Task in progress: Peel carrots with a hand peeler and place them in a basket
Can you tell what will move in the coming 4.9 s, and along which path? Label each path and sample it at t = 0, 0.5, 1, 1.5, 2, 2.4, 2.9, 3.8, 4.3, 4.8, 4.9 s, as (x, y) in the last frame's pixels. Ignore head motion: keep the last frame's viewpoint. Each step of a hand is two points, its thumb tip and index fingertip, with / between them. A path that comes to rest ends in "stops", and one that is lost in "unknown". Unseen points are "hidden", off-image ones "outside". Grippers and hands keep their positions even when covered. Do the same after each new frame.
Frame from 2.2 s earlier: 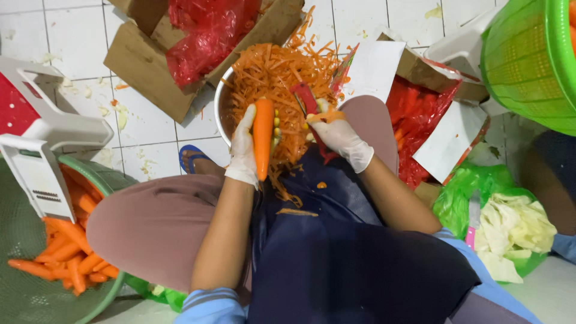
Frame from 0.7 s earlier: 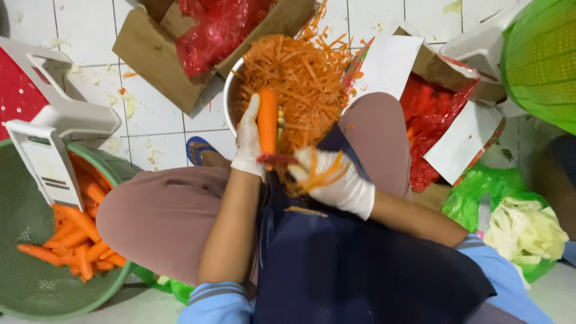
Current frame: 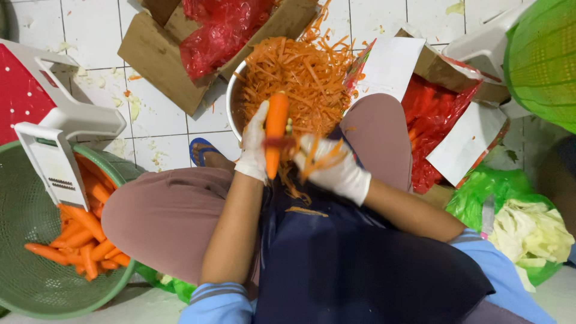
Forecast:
red hand peeler: (304, 147) (329, 102) (306, 141) (305, 167) (313, 126) (328, 89) (320, 119) (321, 112) (305, 119) (319, 118) (323, 114)
long tapered carrot: (275, 133) (286, 143) (280, 136) (272, 132) (274, 133) (282, 142) (283, 144) (281, 133) (279, 133) (284, 123) (291, 124)
left hand: (271, 110)/(285, 112) (285, 112)/(295, 104) (270, 111)/(286, 109) (259, 107)/(281, 107) (264, 111)/(278, 109) (275, 117)/(292, 118) (276, 117)/(297, 121) (284, 136)/(284, 131) (282, 137)/(277, 121) (290, 140)/(281, 122) (294, 139)/(286, 122)
right hand: (295, 158)/(300, 152) (315, 110)/(320, 98) (300, 145)/(305, 145) (297, 156)/(299, 149) (309, 138)/(312, 129) (319, 102)/(327, 96) (313, 129)/(312, 120) (321, 130)/(321, 129) (310, 128)/(318, 116) (317, 126)/(328, 111) (319, 121)/(329, 107)

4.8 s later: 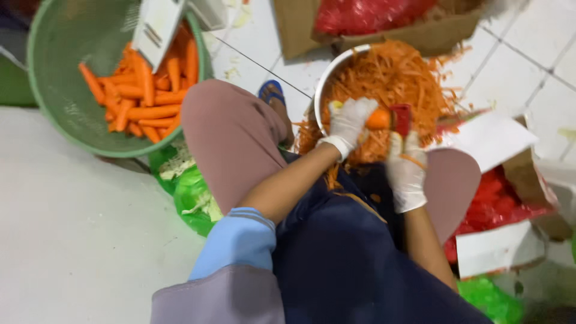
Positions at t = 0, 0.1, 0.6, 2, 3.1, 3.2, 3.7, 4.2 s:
red hand peeler: (401, 137) (406, 135) (398, 131) (409, 141) (396, 136) (393, 132) (411, 165) outside
long tapered carrot: (373, 119) (378, 124) (374, 127) (374, 129) (349, 89) (352, 93) (386, 118) outside
left hand: (366, 137)/(372, 117) (370, 138)/(376, 119) (371, 138)/(379, 118) (376, 135)/(380, 130) (356, 89)/(344, 80) (358, 92)/(346, 83) (394, 118)/(389, 111) (493, 204)/(512, 188)
right hand: (396, 141)/(412, 136) (399, 138)/(414, 133) (394, 132)/(406, 131) (399, 144)/(413, 141) (384, 141)/(403, 136) (385, 137)/(404, 132) (383, 155)/(386, 153) outside

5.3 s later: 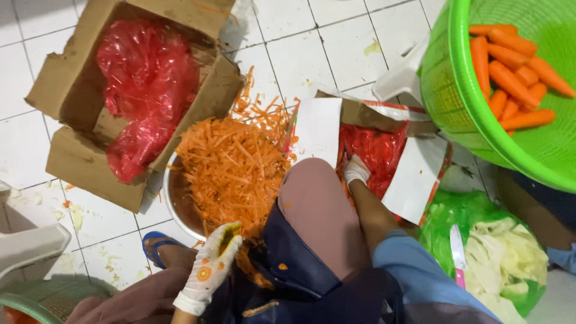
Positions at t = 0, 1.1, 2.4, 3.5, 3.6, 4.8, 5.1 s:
red hand peeler: hidden (288, 189) (219, 201) (218, 203) (219, 180) (228, 176) (225, 215)
thick blunt carrot: hidden (215, 201) (197, 219) (194, 214) (199, 222) (191, 216) (193, 218)
left hand: (240, 246)/(240, 230) (219, 197)/(201, 162) (170, 195)/(185, 196) (170, 195)/(182, 185) (173, 198)/(191, 188) (174, 198)/(194, 193) (177, 198)/(201, 193)
right hand: (346, 164)/(352, 169) (272, 198)/(294, 164) (217, 217)/(223, 202) (209, 214)/(216, 208) (219, 190)/(226, 185) (230, 194)/(239, 199) (219, 229)/(231, 231)

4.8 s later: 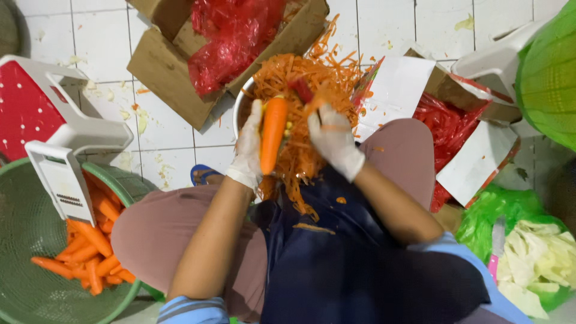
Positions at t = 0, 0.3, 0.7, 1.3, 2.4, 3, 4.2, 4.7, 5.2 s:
red hand peeler: (314, 105) (309, 138) (311, 133) (310, 130) (311, 122) (324, 106) (316, 141) (335, 108) (307, 173)
thick blunt carrot: (272, 134) (273, 136) (279, 147) (275, 141) (274, 142) (281, 146) (273, 134) (279, 144) (278, 140)
left hand: (264, 111)/(278, 114) (266, 111)/(285, 115) (277, 115)/(287, 107) (274, 111)/(281, 107) (274, 117)/(283, 120) (277, 116)/(288, 113) (267, 113)/(281, 109) (270, 111)/(293, 109) (275, 116)/(295, 131)
right hand: (311, 123)/(318, 130) (300, 149)/(310, 154) (308, 142)/(313, 139) (298, 138)/(310, 138) (305, 137)/(312, 132) (317, 117)/(326, 113) (313, 150)/(318, 155) (326, 120)/(334, 113) (300, 182)/(304, 175)

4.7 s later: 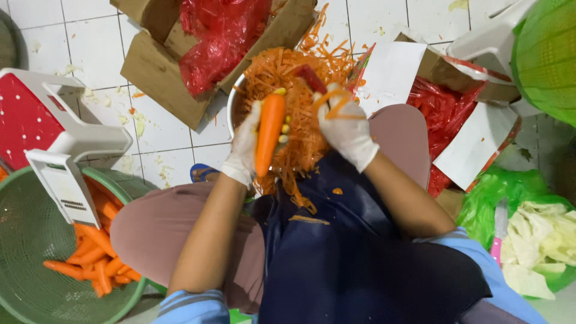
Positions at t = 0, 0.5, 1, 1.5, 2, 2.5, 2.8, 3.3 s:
red hand peeler: (324, 95) (299, 162) (321, 127) (320, 120) (307, 119) (309, 128) (307, 132) (315, 108)
thick blunt carrot: (269, 134) (269, 131) (280, 128) (283, 130) (278, 125) (276, 128) (273, 126) (280, 126)
left hand: (257, 101)/(281, 98) (263, 106)/(286, 121) (306, 147)/(299, 124) (282, 139)/(281, 129) (275, 142)/(276, 127) (274, 144)/(269, 123) (281, 131)/(273, 123) (283, 137)/(278, 130)
right hand: (316, 107)/(324, 100) (292, 171)/(295, 164) (319, 134)/(321, 133) (312, 135)/(320, 139) (298, 134)/(310, 125) (302, 137)/(314, 122) (299, 140)/(309, 130) (306, 124)/(317, 114)

